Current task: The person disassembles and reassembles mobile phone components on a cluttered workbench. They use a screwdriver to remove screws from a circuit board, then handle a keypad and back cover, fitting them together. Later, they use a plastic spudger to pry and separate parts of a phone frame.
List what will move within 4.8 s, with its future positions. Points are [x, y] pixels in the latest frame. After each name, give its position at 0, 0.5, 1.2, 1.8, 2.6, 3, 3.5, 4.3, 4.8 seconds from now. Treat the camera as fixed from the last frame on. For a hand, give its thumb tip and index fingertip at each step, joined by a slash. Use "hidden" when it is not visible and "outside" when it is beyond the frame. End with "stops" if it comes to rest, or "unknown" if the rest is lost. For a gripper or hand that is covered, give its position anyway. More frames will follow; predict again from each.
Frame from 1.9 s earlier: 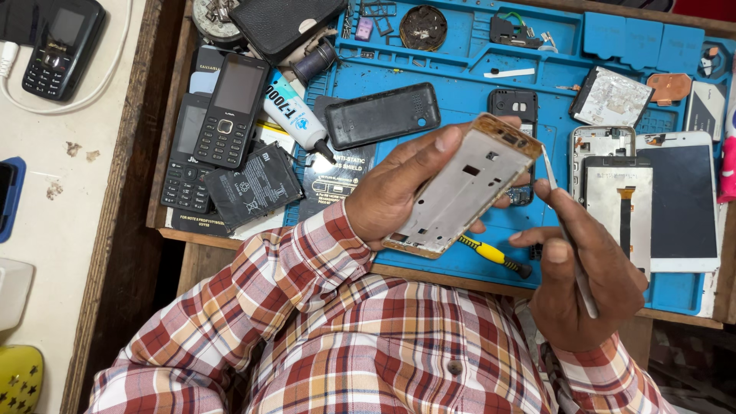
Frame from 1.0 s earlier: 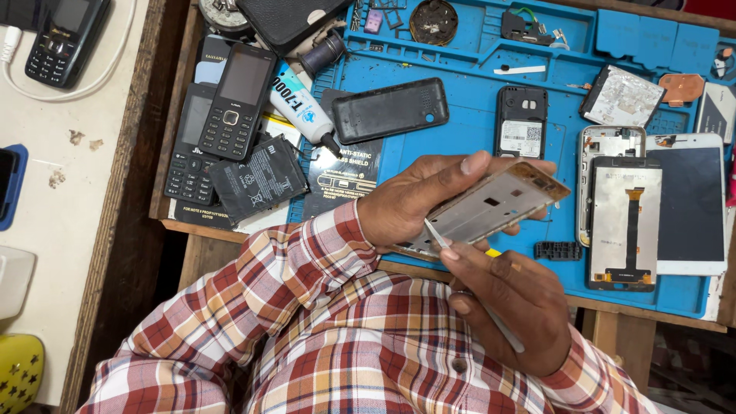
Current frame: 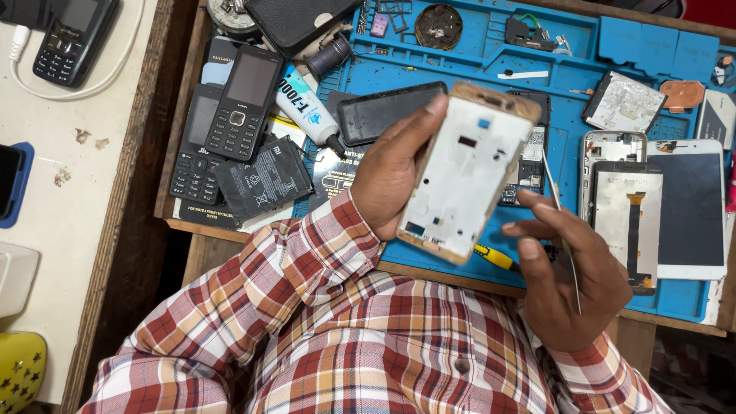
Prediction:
gold and silver phone frame: [467, 173] [466, 241] [509, 242] [498, 242] [497, 254] [502, 253] [502, 248] [497, 248] [495, 251]
metal tweezers: [565, 233] [596, 239] [595, 230] [572, 240] [573, 230] [584, 224] [592, 222] [581, 225] [577, 226]
left hand: [434, 99]/[483, 111] [495, 214]/[534, 209] [493, 223]/[512, 221] [483, 219]/[477, 219] [497, 239]/[489, 236] [484, 222]/[500, 223] [489, 228]/[490, 224] [487, 234]/[471, 233] [486, 237]/[468, 236]
right hand: [532, 239]/[545, 210] [538, 248]/[583, 195] [575, 226]/[561, 219] [540, 235]/[541, 225] [536, 242]/[547, 208] [546, 229]/[551, 216] [557, 220]/[559, 209] [538, 237]/[550, 216] [538, 233]/[545, 212]

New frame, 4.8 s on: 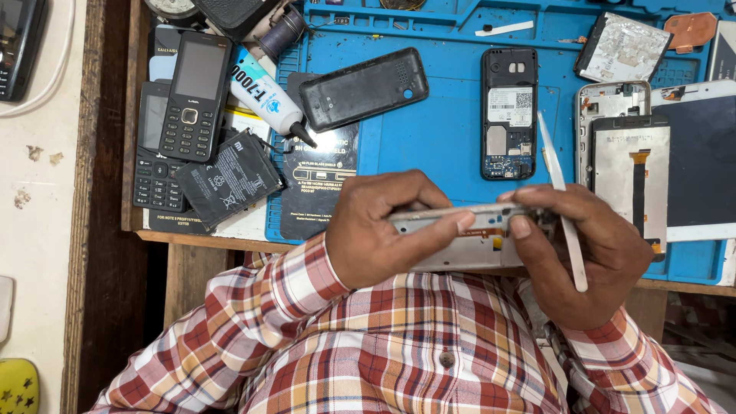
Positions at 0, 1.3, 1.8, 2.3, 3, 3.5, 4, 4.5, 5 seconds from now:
gold and silver phone frame: [475, 238] [466, 237] [468, 237] [472, 237] [476, 242] [479, 242] [492, 240] [498, 239] [497, 237]
metal tweezers: [563, 202] [570, 207] [572, 212] [578, 217] [566, 221] [555, 210] [594, 190] [603, 187] [606, 187]
left hand: [463, 227]/[445, 224] [460, 214]/[454, 211] [458, 214]/[453, 209] [464, 219]/[456, 214] [488, 225]/[482, 213] [481, 224]/[476, 218] [448, 211]/[476, 221] [430, 205]/[462, 222] [436, 209]/[463, 225]
right hand: [521, 214]/[528, 190] [518, 207]/[532, 195] [517, 216]/[538, 200] [520, 218]/[545, 204] [502, 230]/[526, 213] [503, 215]/[514, 203] [545, 193]/[552, 184] [552, 190]/[562, 179] [565, 190]/[569, 175]

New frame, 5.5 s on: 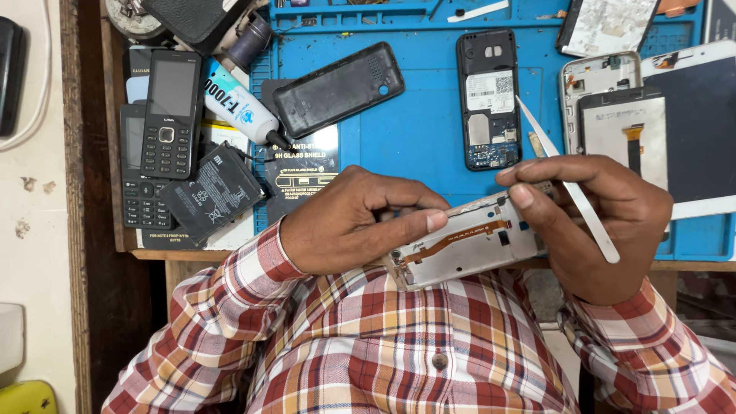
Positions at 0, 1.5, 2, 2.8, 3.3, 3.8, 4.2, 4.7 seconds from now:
gold and silver phone frame: [468, 238] [432, 132] [441, 166] [446, 198] [429, 192] [432, 180] [436, 183] [437, 187]
metal tweezers: [568, 181] hidden [635, 187] [520, 197] [518, 187] [525, 182] stops
left hand: [431, 221]/[443, 225] [370, 125]/[397, 101] [385, 159]/[397, 163] [414, 179]/[407, 191] [393, 159]/[397, 181] [388, 156]/[385, 185] [389, 161]/[391, 188] [392, 166]/[395, 190]
right hand: [523, 185]/[528, 177] [582, 235]/[615, 192] [571, 209]/[607, 149] [471, 208]/[479, 167] [482, 203]/[476, 156] [487, 196]/[479, 153] stops

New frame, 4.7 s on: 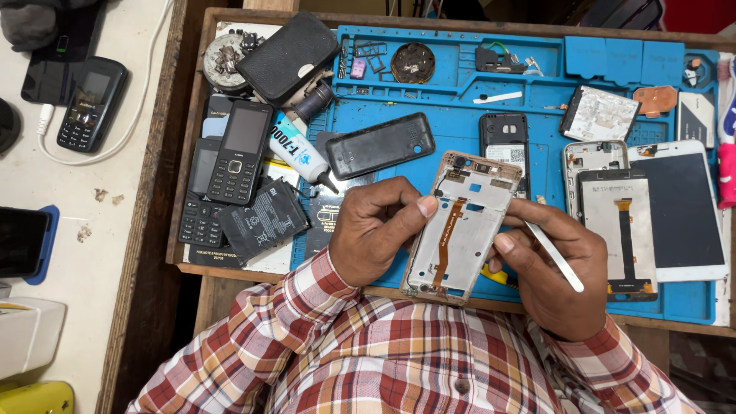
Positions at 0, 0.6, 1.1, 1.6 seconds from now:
gold and silver phone frame: [462, 227] [458, 224] [449, 226] [453, 212]
metal tweezers: [534, 228] [536, 227] outside [494, 3]
left hand: [428, 205]/[427, 226] [428, 201]/[425, 221] [430, 203]/[432, 213] [441, 194]/[450, 208]
right hand: [507, 238]/[500, 202] [511, 233]/[500, 199] [512, 10]/outside [455, 16]/outside

